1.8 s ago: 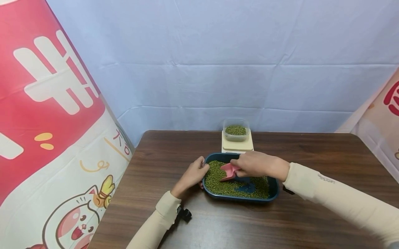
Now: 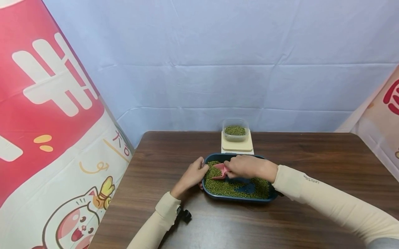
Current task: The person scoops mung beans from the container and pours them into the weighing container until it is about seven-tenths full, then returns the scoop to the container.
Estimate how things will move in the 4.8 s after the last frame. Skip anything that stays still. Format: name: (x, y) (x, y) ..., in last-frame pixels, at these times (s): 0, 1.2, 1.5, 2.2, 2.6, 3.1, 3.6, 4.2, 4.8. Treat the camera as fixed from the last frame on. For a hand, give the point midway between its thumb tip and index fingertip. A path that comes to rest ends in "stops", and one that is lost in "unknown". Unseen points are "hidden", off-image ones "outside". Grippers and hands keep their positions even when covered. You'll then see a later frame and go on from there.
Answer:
pink plastic scoop: (219, 171) (219, 171) (220, 170) (225, 169) (228, 167) (232, 163) (235, 160) (237, 156) (239, 150)
right hand: (234, 173) (236, 174) (238, 173) (244, 172) (247, 171) (252, 168) (255, 165) (257, 161) (260, 155)

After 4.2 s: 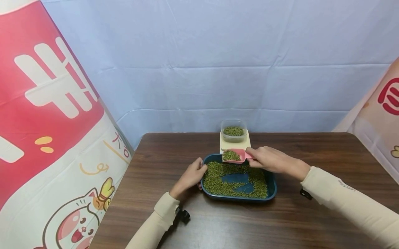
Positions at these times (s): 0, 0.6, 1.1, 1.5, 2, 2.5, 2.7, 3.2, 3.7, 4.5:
pink plastic scoop: (235, 156) (237, 150) (240, 143) (244, 137) (245, 133) (247, 131) (248, 130) stops
right hand: (255, 161) (257, 154) (259, 148) (261, 144) (262, 140) (263, 137) (263, 136) (263, 134) (261, 133) (259, 131)

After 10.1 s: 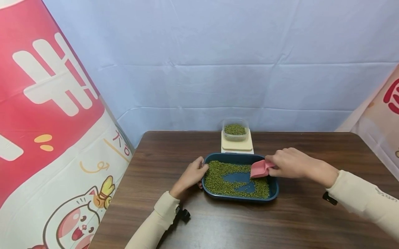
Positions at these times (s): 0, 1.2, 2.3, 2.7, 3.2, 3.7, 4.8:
pink plastic scoop: (260, 169) (247, 178) (235, 180) (229, 180) (224, 179) (219, 179) (217, 180)
right hand: (275, 169) (262, 176) (249, 178) (244, 179) (238, 179) (233, 179) (234, 180)

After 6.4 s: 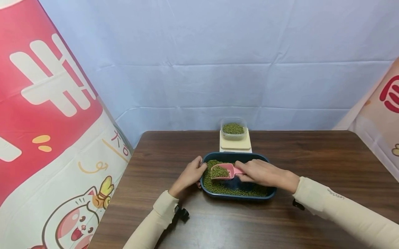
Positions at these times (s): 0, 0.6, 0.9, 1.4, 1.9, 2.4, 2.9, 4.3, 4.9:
pink plastic scoop: (224, 172) (226, 168) (228, 165) (230, 161) (234, 151) (238, 145) (242, 140) (247, 128) (247, 127)
right hand: (243, 175) (246, 171) (248, 169) (251, 165) (254, 156) (257, 150) (260, 145) (264, 134) (262, 131)

